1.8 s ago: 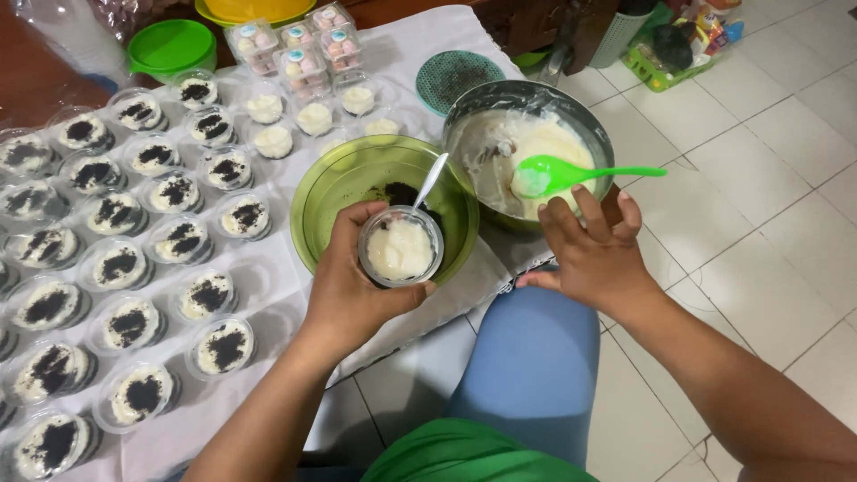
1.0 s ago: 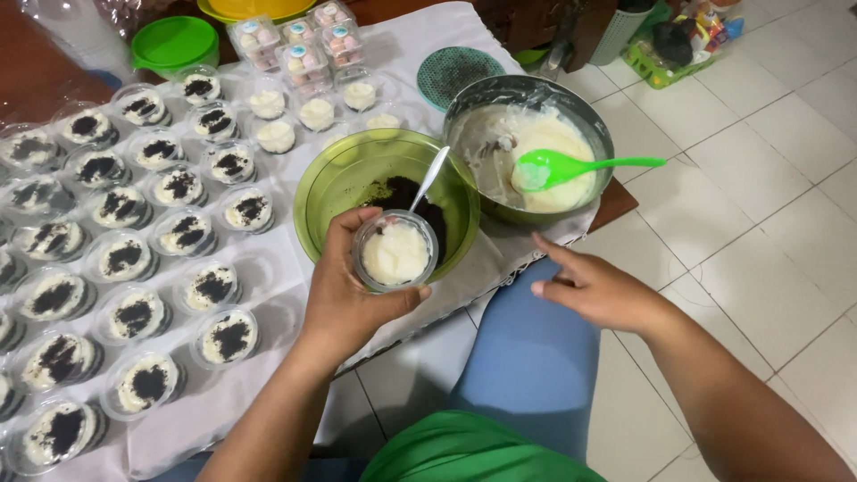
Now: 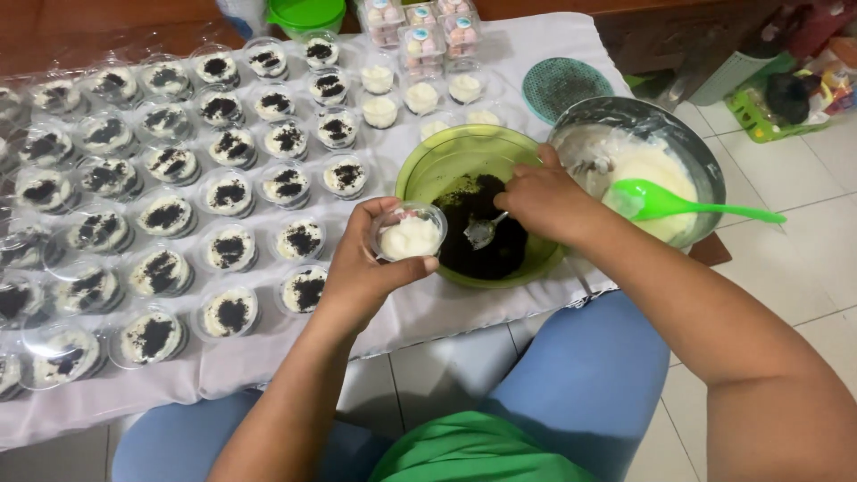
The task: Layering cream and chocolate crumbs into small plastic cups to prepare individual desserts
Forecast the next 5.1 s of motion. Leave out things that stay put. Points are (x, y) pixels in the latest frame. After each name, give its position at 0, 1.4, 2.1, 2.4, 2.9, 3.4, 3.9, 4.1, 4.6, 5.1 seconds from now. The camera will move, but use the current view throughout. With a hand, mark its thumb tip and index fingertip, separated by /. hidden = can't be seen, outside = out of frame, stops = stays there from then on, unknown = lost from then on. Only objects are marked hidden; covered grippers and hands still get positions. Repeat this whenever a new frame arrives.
clear plastic dessert cup: (408, 234) (432, 212) (385, 208) (387, 207) (409, 209) (422, 214) (393, 207) (387, 200) (387, 208) (421, 215)
metal spoon: (499, 220) (490, 185) (482, 234) (490, 225) (501, 173) (477, 176) (495, 195) (486, 217) (506, 194) (477, 174)
left hand: (434, 264)/(396, 206) (462, 246)/(421, 179) (418, 234)/(365, 172) (418, 237)/(365, 175) (438, 243)/(393, 179) (451, 244)/(403, 180) (424, 237)/(375, 174) (421, 231)/(368, 165) (418, 238)/(372, 178) (449, 249)/(406, 182)
right hand: (507, 209)/(509, 208) (541, 177)/(510, 181) (500, 230)/(496, 239) (508, 224)/(506, 227) (530, 178)/(513, 164) (508, 178)/(496, 173) (520, 200)/(514, 198) (508, 217)/(505, 222) (526, 197)/(514, 190) (513, 169)/(495, 173)

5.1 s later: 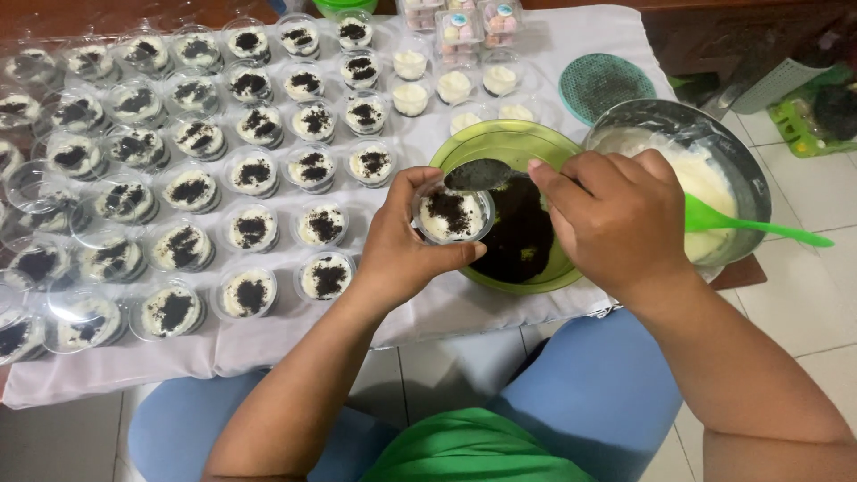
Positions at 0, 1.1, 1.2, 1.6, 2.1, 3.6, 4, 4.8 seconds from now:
clear plastic dessert cup: (453, 213) (373, 220) stops
clear plastic dessert cup: (410, 99) (410, 99) (410, 99) (410, 99) (410, 99) (385, 136) (378, 260) (428, 294)
metal spoon: (516, 175) (520, 245) (519, 244) (521, 242) (521, 242) (521, 242) (519, 243) (536, 218)
left hand: (478, 250)/(438, 177) (398, 245)/(358, 202) (399, 242)/(357, 198) (392, 212)/(349, 161) (423, 109)/(384, 73) (399, 162)/(375, 104) (400, 293)/(366, 223) (441, 329)/(419, 261)
right hand: (553, 172)/(534, 175) (538, 249)/(528, 220) (539, 247)/(530, 215) (536, 238)/(533, 205) (533, 206)/(541, 176) (528, 228)/(526, 201) (552, 238)/(541, 234) (570, 219)/(555, 214)

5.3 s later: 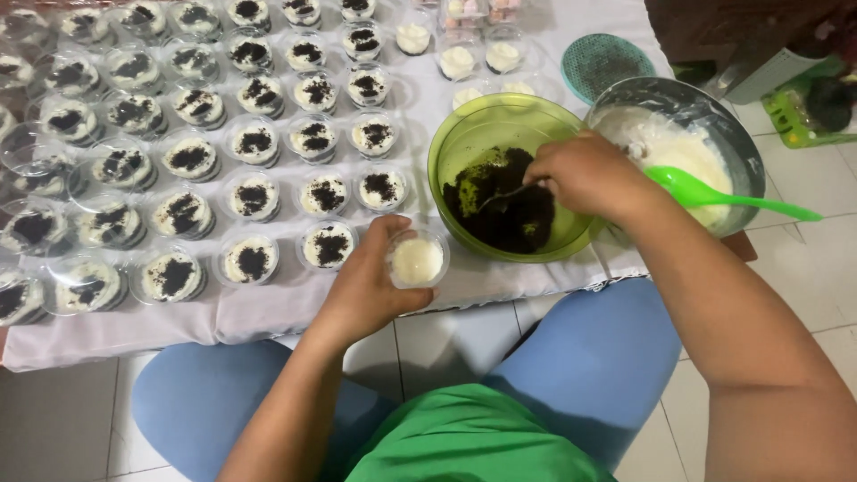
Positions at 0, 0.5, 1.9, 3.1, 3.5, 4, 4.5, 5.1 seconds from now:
clear plastic dessert cup: (416, 258) (411, 232) (494, 166) (484, 180) (483, 180) (440, 173) (471, 194) (473, 191)
metal spoon: (513, 191) (536, 200) (569, 124) (535, 172) (531, 169) (605, 132) (563, 207) (652, 148)
green plastic serving spoon: (718, 197) (718, 197) (718, 197) (718, 197) (718, 197) (718, 197) (718, 197) (741, 135)
left hand: (431, 297)/(406, 223) (437, 269)/(395, 193) (510, 198)/(494, 147) (516, 204)/(454, 144) (513, 202)/(454, 163) (474, 193)/(420, 147) (493, 223)/(455, 135) (493, 228)/(471, 143)
right hand: (547, 180)/(533, 186) (553, 200)/(546, 199) (602, 136)/(611, 157) (580, 194)/(553, 179) (578, 190)/(552, 176) (656, 153)/(637, 141) (593, 189)/(586, 184) (742, 137)/(734, 156)

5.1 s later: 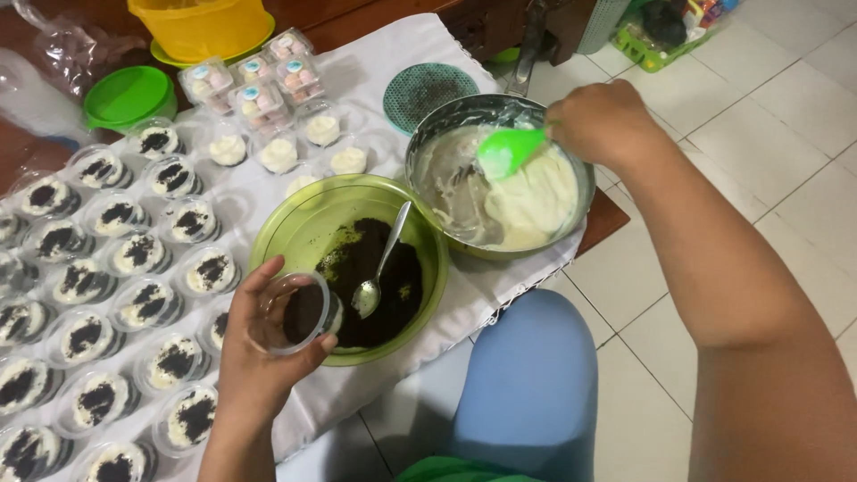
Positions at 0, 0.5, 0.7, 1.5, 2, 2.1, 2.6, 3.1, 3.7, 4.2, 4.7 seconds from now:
clear plastic dessert cup: (296, 313) (296, 315) (298, 316) (305, 325) (312, 335) (310, 338) (310, 341) (377, 265) (465, 168) (453, 166) (450, 164)
green plastic serving spoon: (538, 138) (520, 171) (517, 108) (517, 162) (530, 190) (521, 199) (482, 175) (554, 140) (548, 122) (533, 133) (525, 141)
left hand: (332, 340)/(280, 263) (325, 348)/(280, 273) (326, 351)/(280, 274) (334, 361)/(286, 281) (345, 377)/(295, 289) (343, 379)/(294, 291) (344, 380)/(292, 295) (413, 302)/(363, 221) (498, 201)/(456, 135) (486, 201)/(448, 138) (481, 199)/(443, 137)
right hand: (557, 126)/(562, 141) (526, 181)/(512, 177) (526, 106)/(515, 110) (525, 166)/(516, 160) (539, 182)/(536, 185) (534, 188)/(531, 198) (494, 168)/(494, 173) (567, 140)/(562, 133) (569, 122)/(553, 108) (559, 133)/(550, 121) (556, 134)/(553, 129)

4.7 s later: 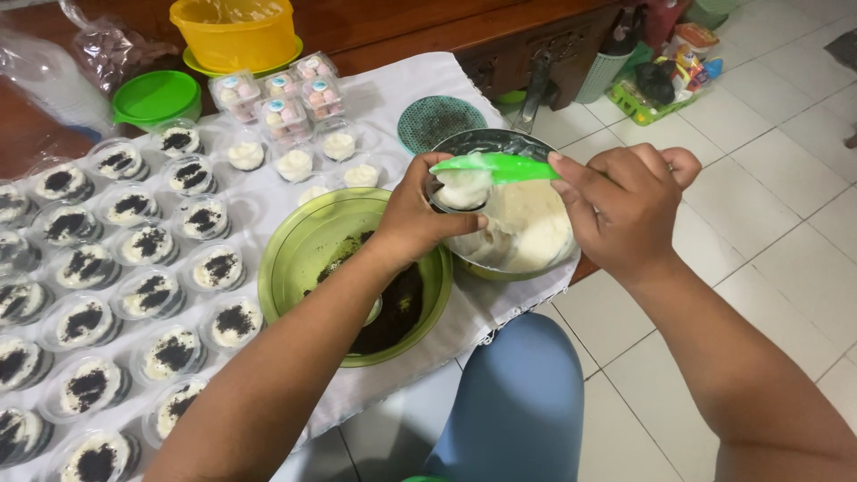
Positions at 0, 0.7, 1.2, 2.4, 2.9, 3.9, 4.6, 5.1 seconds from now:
clear plastic dessert cup: (459, 189) (450, 193) (451, 192) (445, 200) (441, 198) (418, 213) (286, 267) (256, 286)
metal spoon: (374, 311) (374, 311) (374, 311) (374, 311) (374, 311) (374, 311) (372, 285) (366, 292)
green plastic serving spoon: (540, 169) (529, 174) (553, 164) (539, 183) (517, 185) (580, 188) (549, 234) (549, 234)
left hand: (486, 223)/(454, 164) (475, 220)/(447, 164) (477, 224)/(447, 165) (473, 233)/(439, 166) (467, 227)/(435, 166) (442, 250)/(404, 182) (322, 295)/(258, 236) (290, 313)/(223, 261)
right hand: (559, 170)/(557, 165) (558, 175)/(545, 172) (566, 173)/(564, 161) (567, 181)/(556, 179) (545, 183)/(533, 179) (603, 191)/(598, 176) (399, 276)/(390, 259) (399, 277)/(405, 276)

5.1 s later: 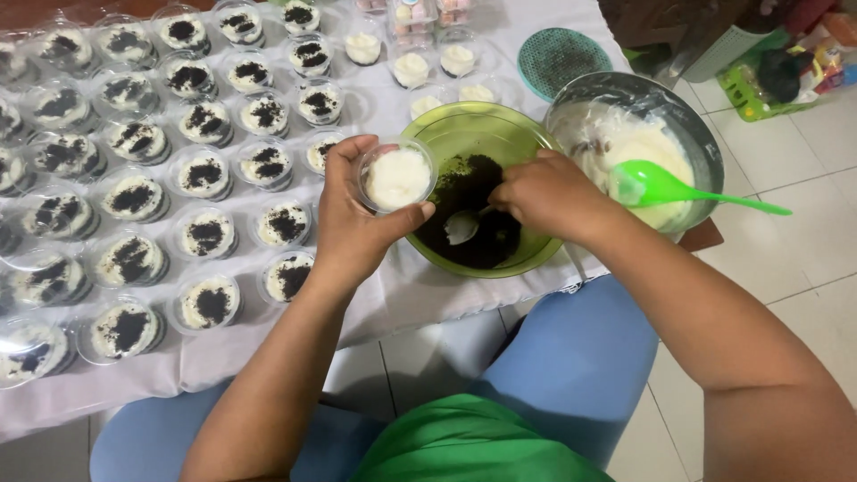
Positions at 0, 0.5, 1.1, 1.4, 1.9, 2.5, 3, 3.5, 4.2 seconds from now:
clear plastic dessert cup: (396, 177) (430, 178) (441, 175) (407, 166) (407, 169) (437, 180) (434, 179) (335, 250) (366, 263)
metal spoon: (483, 212) (544, 147) (509, 151) (513, 187) (508, 205) (507, 157) (542, 148) (498, 185) (503, 186)
left hand: (427, 210)/(366, 144) (458, 214)/(409, 145) (474, 207)/(425, 137) (439, 197)/(386, 132) (438, 203)/(386, 137) (467, 214)/(422, 144) (462, 213)/(416, 148) (365, 279)/(306, 226) (391, 292)/(342, 255)
right hand: (506, 207)/(510, 209) (575, 146)/(563, 136) (545, 151)/(553, 158) (540, 186)/(532, 184) (531, 204)/(524, 202) (537, 159)/(539, 156) (568, 154)/(566, 146) (528, 186)/(524, 180) (533, 184)/(531, 179)

